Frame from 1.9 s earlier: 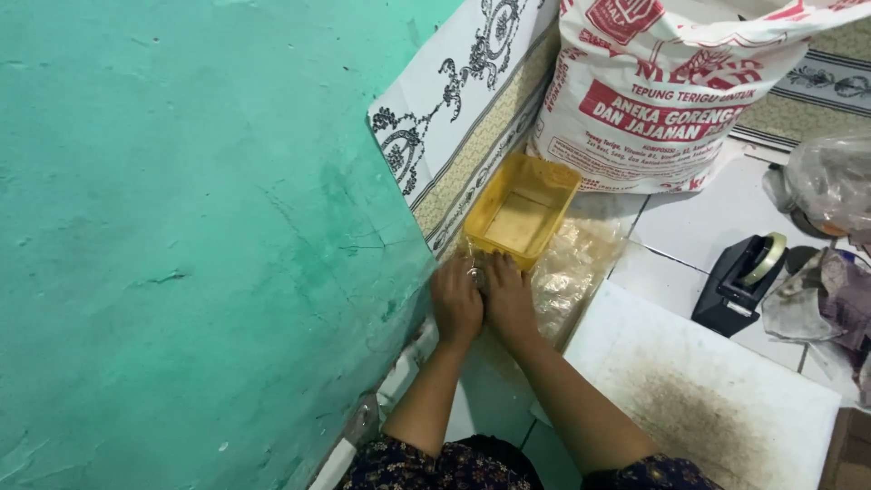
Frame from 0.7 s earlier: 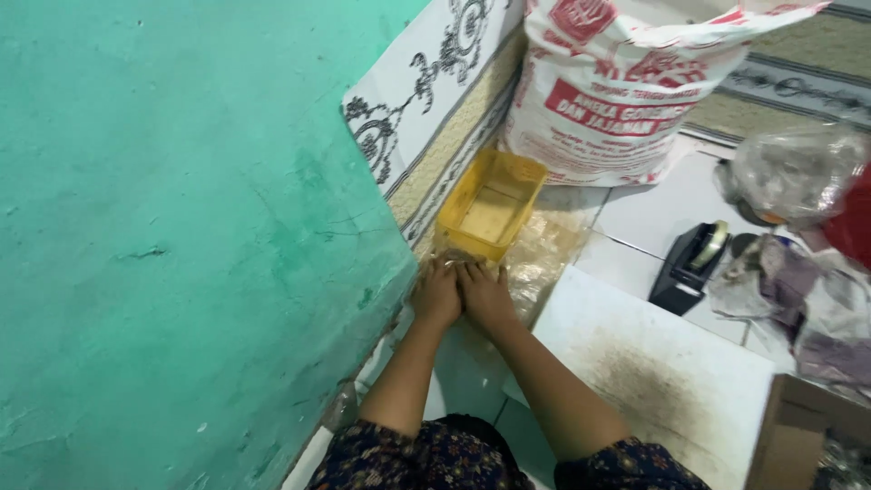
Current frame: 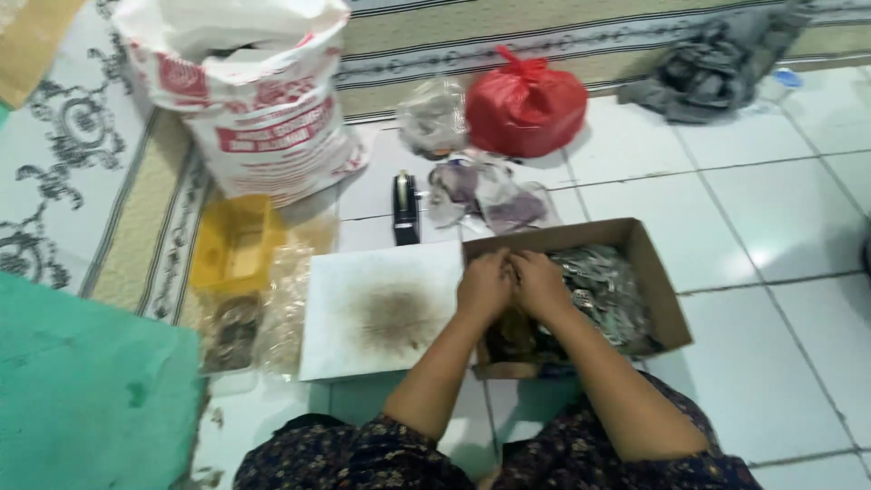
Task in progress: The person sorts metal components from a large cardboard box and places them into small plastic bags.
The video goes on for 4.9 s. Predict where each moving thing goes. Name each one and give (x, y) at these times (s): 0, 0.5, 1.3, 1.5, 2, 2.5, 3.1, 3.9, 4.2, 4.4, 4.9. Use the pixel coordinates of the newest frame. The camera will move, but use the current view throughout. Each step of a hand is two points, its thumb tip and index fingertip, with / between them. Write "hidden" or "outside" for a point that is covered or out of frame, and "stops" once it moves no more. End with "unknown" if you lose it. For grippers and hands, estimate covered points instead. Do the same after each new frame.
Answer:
bunch of round metal discs: hidden hidden (555, 317) (553, 317) (554, 315) (564, 306) (563, 305) (551, 297) (550, 299) (549, 299) (423, 313)
left hand: (505, 273)/(507, 251) (569, 334)/(573, 318) (551, 315)/(556, 308) (552, 315)/(556, 308) (554, 320)/(552, 303) (559, 299)/(557, 291) (558, 298)/(547, 294) (562, 307)/(546, 284) (560, 305)/(545, 288) (554, 297)/(545, 284) (420, 319)/(401, 295)
right hand: (513, 274)/(508, 258) (594, 331)/(596, 320) (589, 296)/(593, 289) (587, 292)/(592, 272) (590, 291)/(588, 283) (574, 309)/(573, 291) (574, 299)/(575, 290) (571, 299)/(572, 285) (571, 303)/(571, 293) (567, 299)/(568, 287) (437, 312)/(434, 301)

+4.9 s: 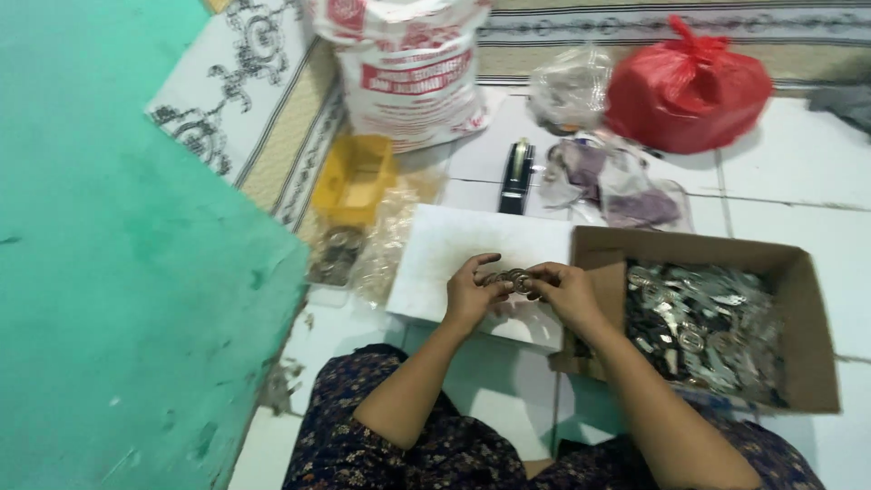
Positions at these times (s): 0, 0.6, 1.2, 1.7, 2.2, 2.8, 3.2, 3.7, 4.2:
bunch of round metal discs: (514, 280) (492, 281) stops
bunch of round metal discs: hidden hidden hidden hidden hidden (643, 319) (654, 310) (603, 293) (485, 275)
left hand: (510, 285)/(497, 257) (470, 277)/(477, 252) (613, 320)/(626, 308) (616, 354)/(617, 346) (619, 365)/(616, 337) (639, 327)/(643, 322) (637, 299)/(632, 288) (609, 302)/(593, 277) (484, 283)/(475, 266)
right hand: (527, 285)/(527, 273) (517, 287)/(519, 265) (675, 313)/(678, 299) (669, 346)/(684, 328) (690, 343)/(682, 327) (691, 326)/(688, 318) (678, 310)/(678, 305) (613, 297)/(615, 284) (494, 281)/(496, 272)

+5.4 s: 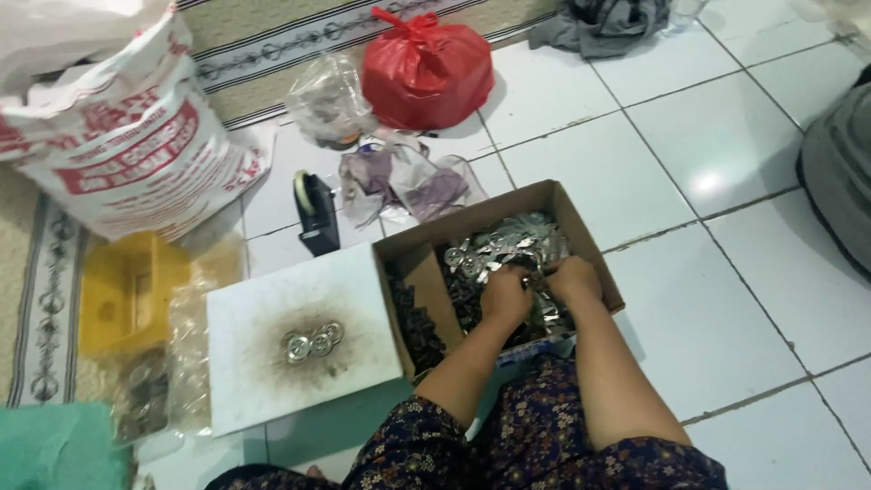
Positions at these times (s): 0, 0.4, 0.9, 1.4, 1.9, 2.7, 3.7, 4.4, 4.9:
bunch of round metal discs: hidden (531, 279) (511, 267) (519, 262) (386, 311) (313, 350) (310, 360) stops
left hand: (527, 290)/(528, 278) (529, 285)/(522, 282) (512, 276)/(509, 259) (515, 266)/(508, 254) (393, 317)/(370, 297) (299, 358)/(288, 346) (470, 279)/(466, 267) (476, 275)/(473, 259) (478, 264)/(472, 256)
right hand: (548, 277)/(549, 274) (548, 272)/(551, 264) (550, 267)/(555, 259) (530, 261)/(529, 250) (410, 304)/(400, 285) (351, 350)/(338, 334) (494, 275)/(495, 262) (492, 272)/(493, 263) (499, 247)/(505, 241)

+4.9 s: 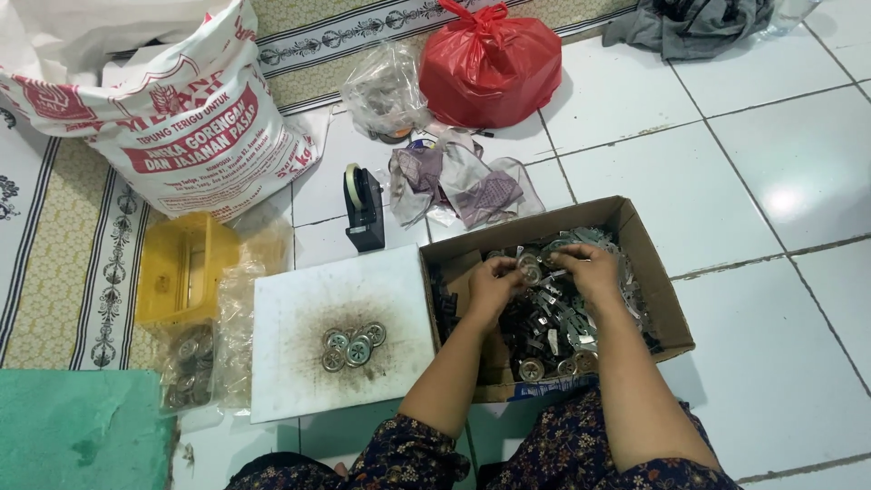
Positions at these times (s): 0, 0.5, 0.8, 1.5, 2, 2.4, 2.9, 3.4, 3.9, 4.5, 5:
bunch of round metal discs: (532, 268) (523, 261) (510, 267) (352, 338) (335, 345) (350, 341) (343, 348) stops
left hand: (527, 271)/(520, 262) (525, 264)/(510, 262) (511, 269)/(498, 268) (350, 342)/(343, 335) (319, 353)/(308, 339) (350, 335)/(345, 320) (508, 295)/(509, 290) (517, 270)/(519, 253) (525, 269)/(519, 267) (500, 250)/(494, 242) (483, 266)/(486, 251)
right hand: (551, 256)/(558, 249) (529, 266)/(538, 251) (521, 272)/(528, 262) (377, 329)/(382, 312) (368, 328)/(361, 303) (406, 306)/(403, 286) (546, 258)/(550, 237) (559, 263)/(563, 245) (569, 266)/(568, 261) (524, 266)/(520, 255) (508, 282)/(517, 266)

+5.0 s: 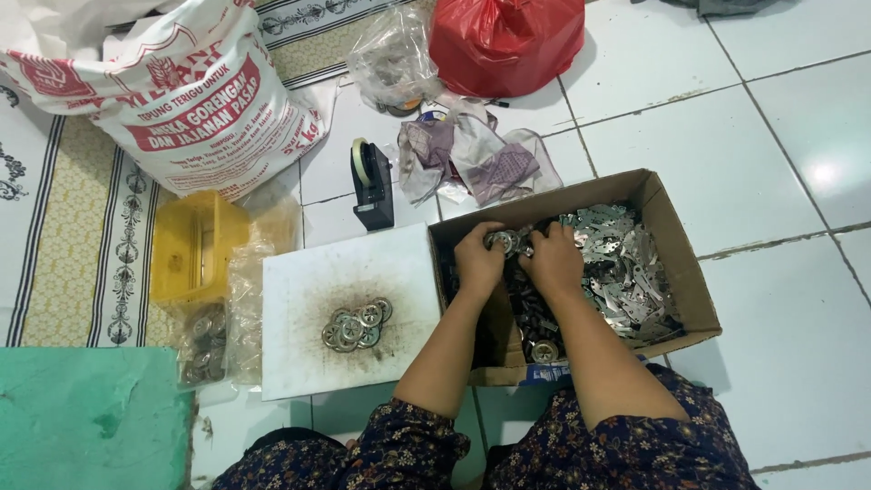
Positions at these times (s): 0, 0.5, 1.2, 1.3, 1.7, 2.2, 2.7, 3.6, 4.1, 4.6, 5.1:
bunch of round metal discs: (505, 242) (517, 237) (384, 304) (363, 313) (359, 314) (364, 313) (356, 319) stops
bunch of round metal discs: hidden hidden hidden hidden hidden hidden hidden hidden (498, 266) (505, 256) (537, 262)
left hand: (499, 243)/(501, 227) (508, 245)/(492, 224) (393, 319)/(374, 300) (369, 328)/(351, 310) (338, 318)/(327, 305) (344, 315)/(335, 302) (525, 309)/(534, 294) (521, 306)/(519, 312) (518, 267)/(494, 265) (521, 256)/(499, 247) (523, 262)/(519, 245)
right hand: (525, 259)/(534, 243) (552, 230)/(563, 209) (395, 309)/(398, 286) (375, 316)/(379, 294) (382, 306)/(379, 283) (398, 297)/(397, 278) (582, 293)/(582, 283) (578, 290)/(580, 281) (523, 248)/(512, 229) (540, 234)/(546, 228) (546, 261)/(557, 242)

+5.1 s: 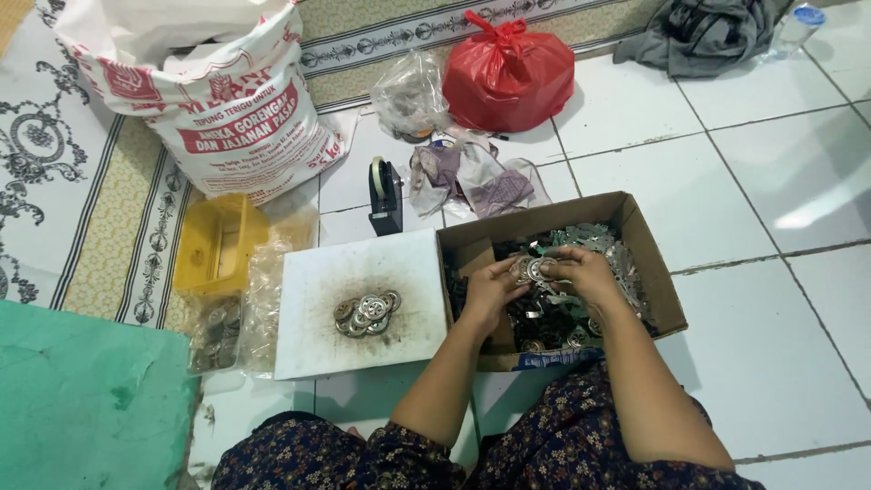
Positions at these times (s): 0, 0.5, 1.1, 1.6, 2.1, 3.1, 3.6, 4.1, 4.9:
bunch of round metal discs: (532, 271) (456, 284) (361, 311) stops
bunch of round metal discs: hidden hidden hidden hidden hidden hidden (541, 337) (538, 301) (489, 296)
left hand: (520, 270)/(516, 256) (456, 291)/(444, 276) (331, 308)/(331, 299) (343, 314)/(337, 297) (505, 307)/(511, 298) (522, 335)/(527, 328) (539, 335)/(535, 327) (532, 289)/(531, 280) (496, 291)/(490, 276)
right hand: (540, 268)/(550, 254) (471, 280)/(477, 261) (378, 301)/(373, 282) (394, 302)/(384, 285) (605, 300)/(611, 304) (581, 342)/(581, 328) (573, 342)/(572, 337) (549, 311)/(554, 290) (540, 348)/(537, 329)

